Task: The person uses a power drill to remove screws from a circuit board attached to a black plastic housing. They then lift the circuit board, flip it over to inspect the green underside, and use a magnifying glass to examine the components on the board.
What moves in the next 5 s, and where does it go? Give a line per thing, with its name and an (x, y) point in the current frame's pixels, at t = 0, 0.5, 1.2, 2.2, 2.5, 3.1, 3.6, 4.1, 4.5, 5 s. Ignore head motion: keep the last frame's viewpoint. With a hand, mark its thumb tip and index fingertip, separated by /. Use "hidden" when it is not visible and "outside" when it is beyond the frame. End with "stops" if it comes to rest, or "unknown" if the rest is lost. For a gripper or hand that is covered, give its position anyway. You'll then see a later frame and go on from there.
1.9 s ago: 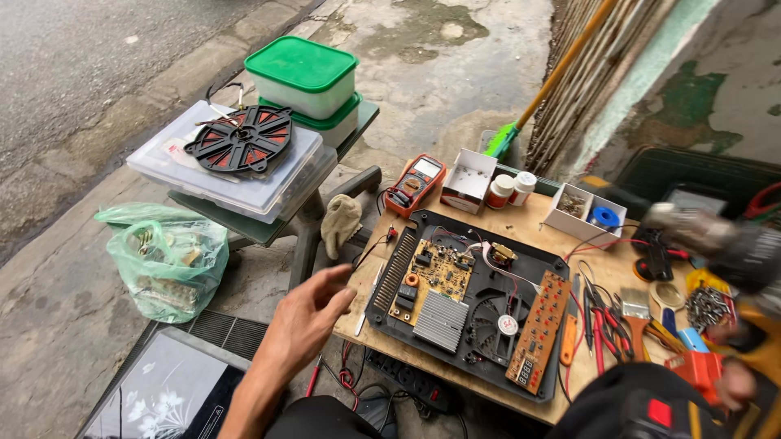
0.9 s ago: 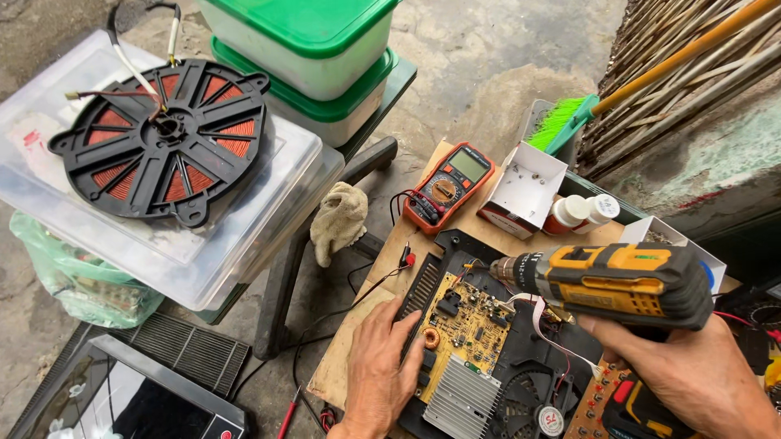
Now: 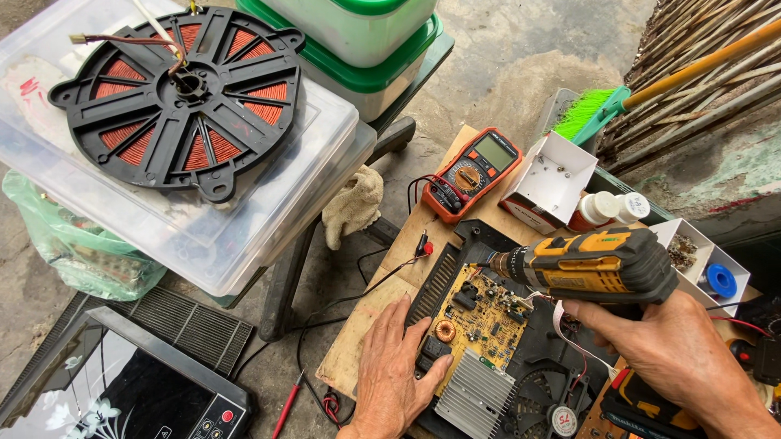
yellow and black cordless drill: (600, 278) (599, 279) (565, 262) (562, 248) (565, 247) (568, 253) (732, 370) (690, 364) (687, 356) (682, 358)
left hand: (450, 365)/(428, 325) (450, 365)/(429, 326) (449, 366)/(429, 328) (449, 290)/(456, 270) (462, 271)/(459, 272) (450, 268)/(452, 270) (459, 270)/(455, 272) (472, 269)/(465, 268) stops
right hand: (568, 308)/(565, 274) (568, 309)/(568, 274) (560, 309)/(561, 280) (544, 302)/(547, 299) (554, 300)/(566, 294) (545, 306)/(531, 273) (669, 394)/(652, 332) (665, 401)/(639, 353) (663, 393)/(646, 382) (658, 396)/(640, 371)

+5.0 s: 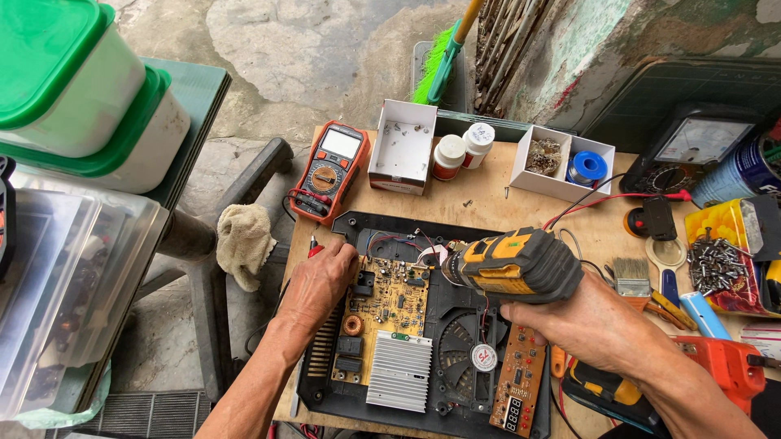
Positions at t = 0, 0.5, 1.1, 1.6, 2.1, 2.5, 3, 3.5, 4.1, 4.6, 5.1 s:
yellow and black cordless drill: (522, 271) (478, 242) (478, 246) (481, 247) (486, 253) (514, 263) (558, 297) (409, 247) (393, 240) (391, 243) (373, 234)
left hand: (357, 265)/(349, 269) (358, 266)/(354, 265) (348, 268)/(347, 262) (355, 262)/(353, 262) (348, 261)/(351, 264) (385, 275)/(394, 256) (410, 291)/(413, 278) (346, 273)/(351, 265) stops
right hand: (509, 315)/(497, 296) (468, 284)/(476, 261) (470, 289)/(480, 269) (479, 293)/(479, 267) (479, 297)/(491, 277) (493, 318)/(493, 290) (511, 351)/(489, 306) (369, 305)/(408, 321) (371, 287)/(388, 288) (370, 290)/(389, 286) (366, 275)/(380, 245)

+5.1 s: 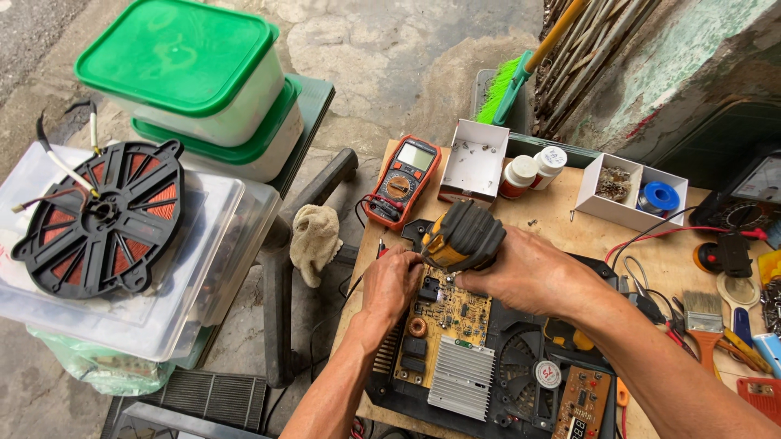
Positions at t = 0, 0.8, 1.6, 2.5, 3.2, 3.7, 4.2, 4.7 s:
yellow and black cordless drill: (465, 239) (459, 243) (555, 263) (664, 219) (494, 254) (495, 258) (492, 261) (484, 256)
left hand: (420, 278)/(425, 273) (423, 274)/(419, 275) (429, 267)/(417, 270) (449, 186)/(451, 188) (424, 286)/(420, 272) stops
right hand: (460, 275)/(467, 250) (455, 281)/(464, 245) (524, 306)/(512, 270) (605, 236)/(606, 250) (482, 299)/(490, 290) (473, 304)/(475, 291) (472, 305)/(473, 291) (470, 302)/(460, 276)

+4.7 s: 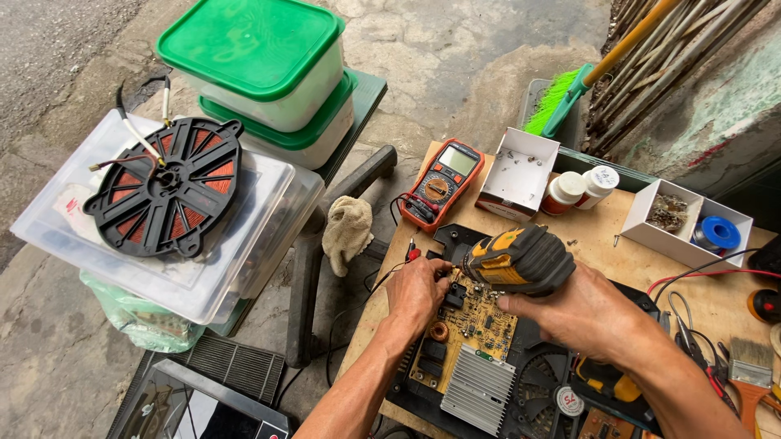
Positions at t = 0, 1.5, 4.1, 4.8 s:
yellow and black cordless drill: (521, 263) (468, 232) hidden hidden
left hand: (449, 288)/(452, 273) (446, 287)/(450, 275) (411, 345)/(412, 332) (410, 352)/(411, 337)
right hand: (502, 308)/(494, 280) (471, 273)/(478, 260) unknown

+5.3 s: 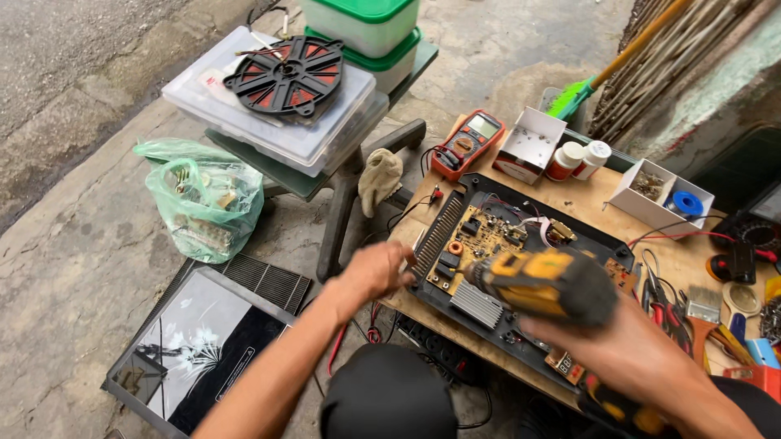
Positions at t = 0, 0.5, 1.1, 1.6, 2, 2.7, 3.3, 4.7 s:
yellow and black cordless drill: (549, 290) (475, 249) (477, 252) (468, 251) (434, 243) (444, 237) (566, 219) (672, 241)
left hand: (414, 286)/(413, 273) (429, 317)/(423, 283) (433, 317)/(427, 281) (433, 317)/(427, 281) (440, 310)/(426, 286) (430, 290)/(424, 282) (431, 286)/(428, 280) (489, 226)/(483, 230)
right hand: (531, 332)/(526, 285) (451, 290)/(473, 299) (455, 288)/(476, 299) (453, 295)/(473, 295) (438, 281)/(446, 260) (448, 273)/(454, 256) (546, 265)/(533, 248) (633, 251)/(615, 251)

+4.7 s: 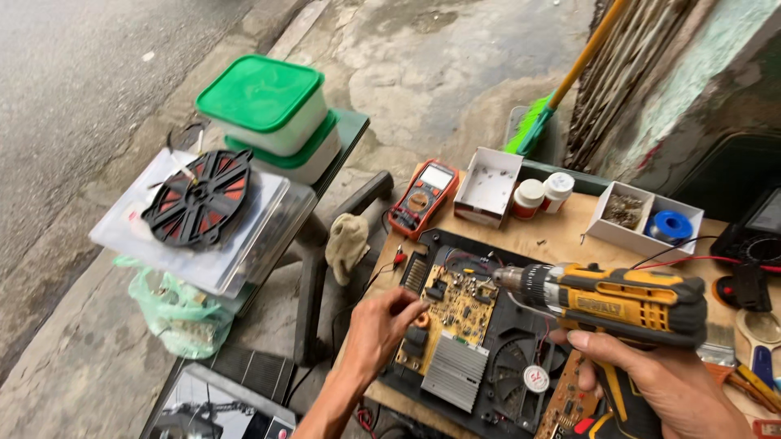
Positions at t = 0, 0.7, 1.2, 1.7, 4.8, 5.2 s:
yellow and black cordless drill: (616, 317) (653, 298) (660, 308) (667, 310) hidden hidden
circuit board with silver heatsink: (449, 335) (449, 335) (449, 327) (451, 330) (467, 349) (463, 373)
left hand: (429, 311)/(427, 313) (453, 397)/(463, 342) (437, 410)/(462, 344) (439, 403)/(460, 338) (370, 377)/(406, 350) (379, 408)/(405, 376)
right hand: (574, 335)/(561, 330) (607, 305)/(595, 308) (610, 314)/(604, 306) (614, 315)/(608, 308) unknown

